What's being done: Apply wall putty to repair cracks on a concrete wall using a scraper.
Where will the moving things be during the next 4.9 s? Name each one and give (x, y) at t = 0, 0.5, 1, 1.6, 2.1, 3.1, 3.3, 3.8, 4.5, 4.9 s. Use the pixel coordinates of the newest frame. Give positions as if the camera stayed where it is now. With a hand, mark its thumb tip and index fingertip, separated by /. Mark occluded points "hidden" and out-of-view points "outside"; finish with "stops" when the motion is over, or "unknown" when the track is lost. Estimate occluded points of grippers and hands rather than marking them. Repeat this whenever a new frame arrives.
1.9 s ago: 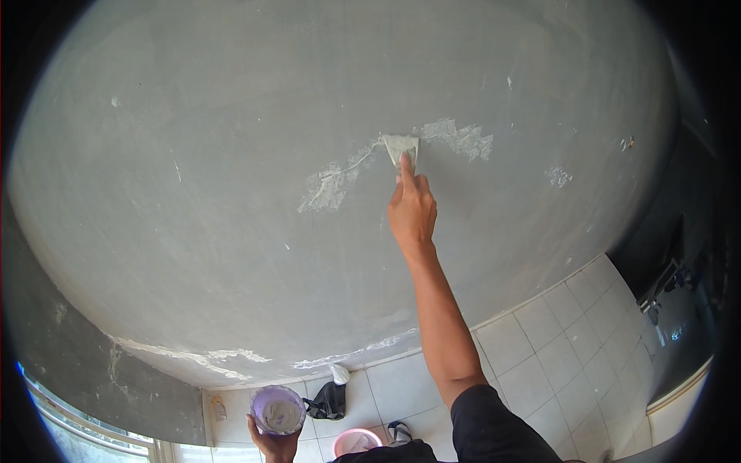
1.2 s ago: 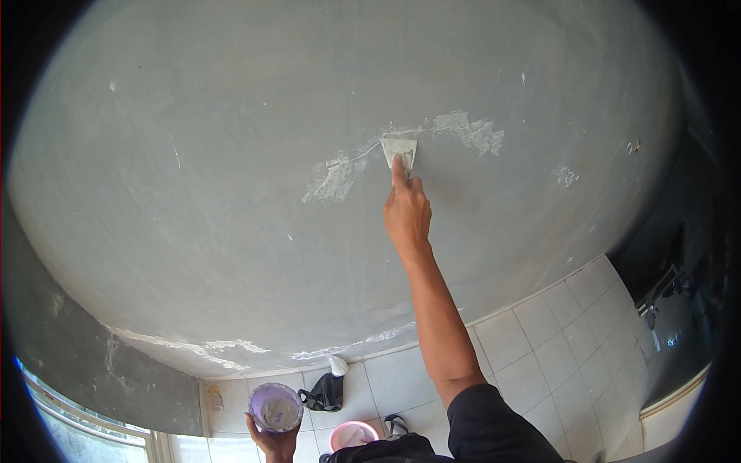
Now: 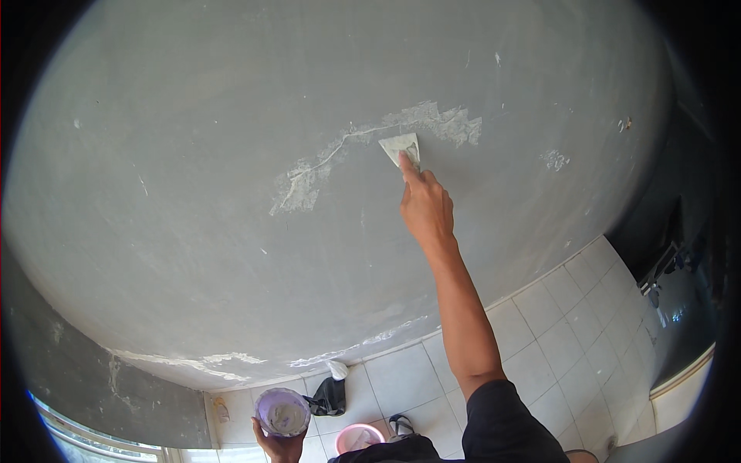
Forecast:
metal putty scraper: (404, 153) (400, 158) (403, 191) (403, 254) (377, 362) (413, 406) (436, 375) (469, 276) (442, 177) (420, 150)
purple bowl of putty: (281, 413) (280, 415) (290, 413) (338, 411) (353, 396) (399, 399) (429, 368) (425, 338) (361, 334) (349, 336)
left hand: (251, 421)/(273, 404) (248, 422)/(269, 404) (258, 419)/(281, 400) (303, 424)/(326, 400) (317, 415)/(339, 388) (392, 427)/(373, 395) (416, 389)/(397, 359) (396, 357)/(409, 328) (324, 345)/(350, 321) unknown
right hand: (412, 181)/(404, 151) (406, 191)/(403, 161) (416, 219)/(407, 197) (410, 278)/(417, 256) (410, 365)/(393, 349) (446, 420)/(435, 413) (463, 382)/(449, 381) (491, 288)/(481, 296) (440, 211)/(439, 190) (431, 177)/(430, 156)

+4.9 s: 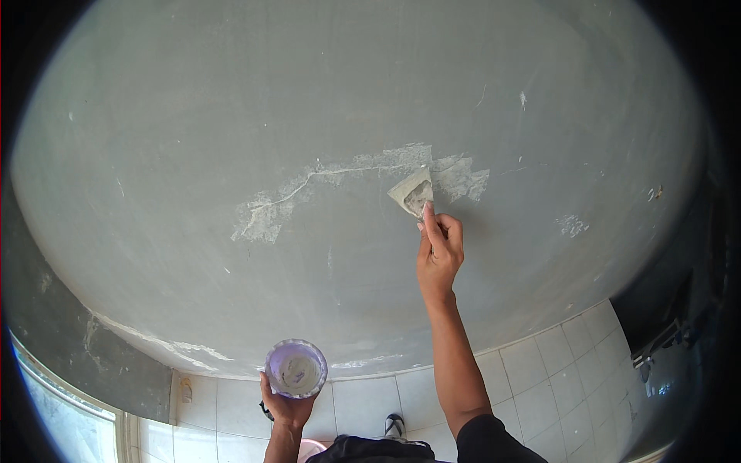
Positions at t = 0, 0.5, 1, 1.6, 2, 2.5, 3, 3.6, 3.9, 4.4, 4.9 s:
metal putty scraper: (416, 194) (417, 211) (435, 201) (422, 209) (428, 220) (457, 237) (505, 178) (500, 178) (501, 198) (505, 183) (498, 198)
purple bowl of putty: (304, 367) (293, 365) (293, 364) (294, 366) (290, 369) (291, 372) (320, 369) (390, 357) (384, 361) (368, 361) (354, 364)
right hand: (423, 227)/(424, 204) (422, 243)/(424, 219) (441, 240)/(441, 209) (423, 242)/(427, 214) (430, 252)/(435, 224) (454, 266)/(460, 243) (500, 209)/(511, 186) (500, 217)/(510, 189) (500, 230)/(508, 202) (503, 218)/(512, 190) (496, 229)/(504, 201)

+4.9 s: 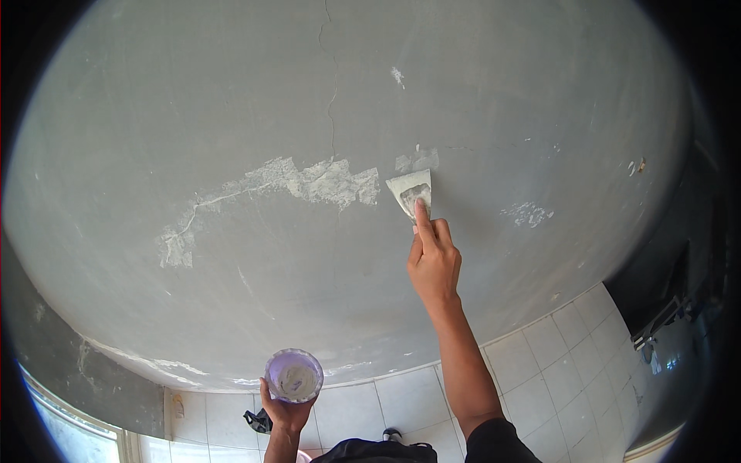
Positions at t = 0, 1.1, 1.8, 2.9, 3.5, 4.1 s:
metal putty scraper: (413, 194) (409, 184) (425, 181) (426, 197) (421, 182) (395, 332)
purple bowl of putty: (293, 376) (290, 380) (297, 377) (306, 376) (318, 374) (334, 379)
left hand: (259, 380)/(286, 364) (255, 384)/(282, 367) (261, 382)/(289, 364) (271, 381)/(298, 363) (282, 379)/(308, 363) (298, 386)/(322, 365)
right hand: (417, 230)/(419, 197) (416, 224)/(418, 192) (431, 220)/(433, 190) (432, 233)/(434, 204) (418, 228)/(427, 196) (410, 356)/(398, 337)

